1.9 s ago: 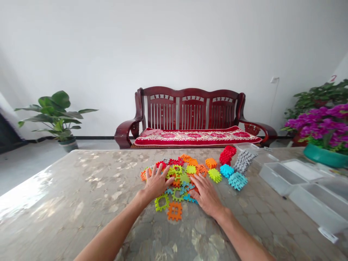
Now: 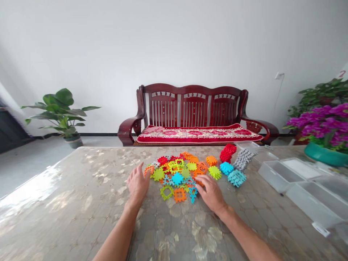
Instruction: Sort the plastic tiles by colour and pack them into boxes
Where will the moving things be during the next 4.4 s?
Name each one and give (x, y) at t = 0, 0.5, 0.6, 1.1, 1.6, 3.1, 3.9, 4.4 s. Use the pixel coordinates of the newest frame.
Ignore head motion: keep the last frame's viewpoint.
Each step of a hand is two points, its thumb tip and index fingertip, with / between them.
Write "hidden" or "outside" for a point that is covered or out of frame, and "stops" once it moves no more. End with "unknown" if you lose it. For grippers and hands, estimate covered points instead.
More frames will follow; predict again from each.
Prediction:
blue gear tile: (177, 178) (175, 180) (175, 180) (208, 161) (225, 166) stops
lime green gear tile: (185, 173) (185, 173) (185, 173) (185, 173) (185, 173) (209, 175) (199, 180) (205, 178)
left hand: (148, 170)/(143, 163) (145, 177)/(144, 170) (146, 177)/(145, 171) (146, 176)/(145, 171) (147, 176)/(145, 170) stops
right hand: (198, 185)/(194, 179) (181, 183)/(171, 178) (181, 182)/(171, 178) (207, 164)/(208, 154) (226, 166)/(228, 158) (212, 180)/(207, 170) (200, 185)/(196, 172) (208, 179)/(204, 170)

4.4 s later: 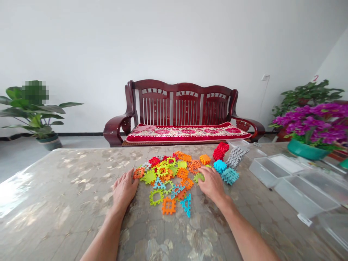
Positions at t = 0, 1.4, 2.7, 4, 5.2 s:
right hand: (201, 178)/(197, 170) (188, 173)/(186, 162) (198, 167)/(195, 156) (185, 166)/(186, 157) (193, 161)/(195, 153)

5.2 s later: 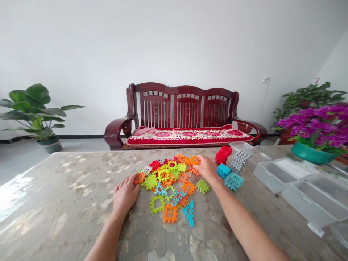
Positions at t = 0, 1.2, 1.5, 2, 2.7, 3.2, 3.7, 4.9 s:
lime green gear tile: (181, 167) (181, 167) (181, 166) (182, 168) (210, 173) hidden hidden (211, 174)
orange gear tile: (195, 160) (207, 162) stops
right hand: (195, 166)/(197, 157) (181, 169)/(181, 169) (186, 162)/(184, 165) (184, 173)/(184, 168) (210, 176)/(213, 170) (204, 177)/(201, 172) (198, 174)/(193, 170) (186, 162)/(185, 158)

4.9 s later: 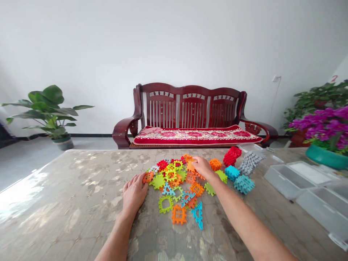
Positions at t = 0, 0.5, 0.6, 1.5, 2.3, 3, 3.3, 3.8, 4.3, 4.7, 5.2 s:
orange gear tile: (191, 165) (189, 166) (189, 167) (216, 163) (216, 163) (216, 163) hidden hidden hidden hidden hidden
small orange tile: hidden hidden (188, 159) (188, 159) (190, 161) (191, 169) (210, 159) (215, 162) stops
orange square tile: hidden hidden hidden hidden hidden hidden hidden (179, 179) (179, 178) (186, 177) (191, 172)
right hand: (194, 162)/(192, 158) (189, 171)/(190, 162) (190, 171)/(190, 163) (195, 161)/(198, 158) (194, 162)/(193, 161) (191, 174)/(189, 165) (208, 162)/(211, 155) (193, 171)/(193, 167) (182, 174)/(181, 173) (192, 181)/(189, 176) (193, 175)/(191, 166)

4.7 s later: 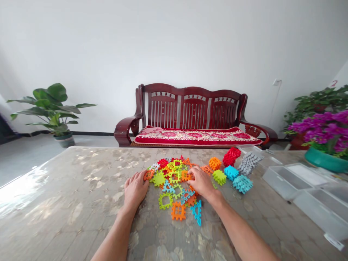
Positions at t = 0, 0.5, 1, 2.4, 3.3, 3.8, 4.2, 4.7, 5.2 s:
orange square tile: (185, 175) (191, 170) (215, 161) (215, 163) (215, 163) (215, 163) (215, 163) (215, 163) hidden
orange square window tile: (178, 211) (178, 211) (178, 211) (178, 211) (178, 210) (185, 191) (198, 182) (199, 183) (215, 159)
right hand: (191, 180)/(188, 175) (192, 174)/(191, 165) (215, 161)/(219, 158) (188, 177)/(183, 174) (178, 223)/(174, 206) (186, 196)/(181, 179) (201, 181)/(194, 175) (203, 188)/(195, 177) (213, 159)/(216, 153)

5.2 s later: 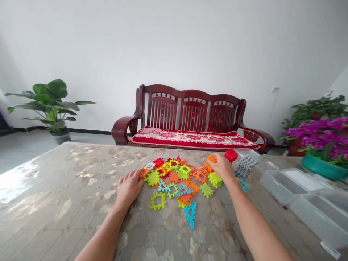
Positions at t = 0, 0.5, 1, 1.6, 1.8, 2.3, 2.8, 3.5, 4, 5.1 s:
orange square frame tile: (192, 188) (192, 188) (191, 187) (192, 182) (192, 180) (198, 171) (212, 162) stops
lime green frame tile: (173, 165) (173, 165) (173, 165) (173, 165) (173, 165) (173, 165) (173, 165) (174, 169) (174, 172) hidden
right hand: (210, 161)/(213, 155) (204, 171)/(200, 166) (193, 195)/(188, 186) (192, 175)/(189, 173) (191, 185)/(190, 174) (197, 174)/(197, 164) (212, 160)/(215, 154) (168, 176)/(164, 168) (177, 176)/(172, 177) (166, 176)/(165, 165)

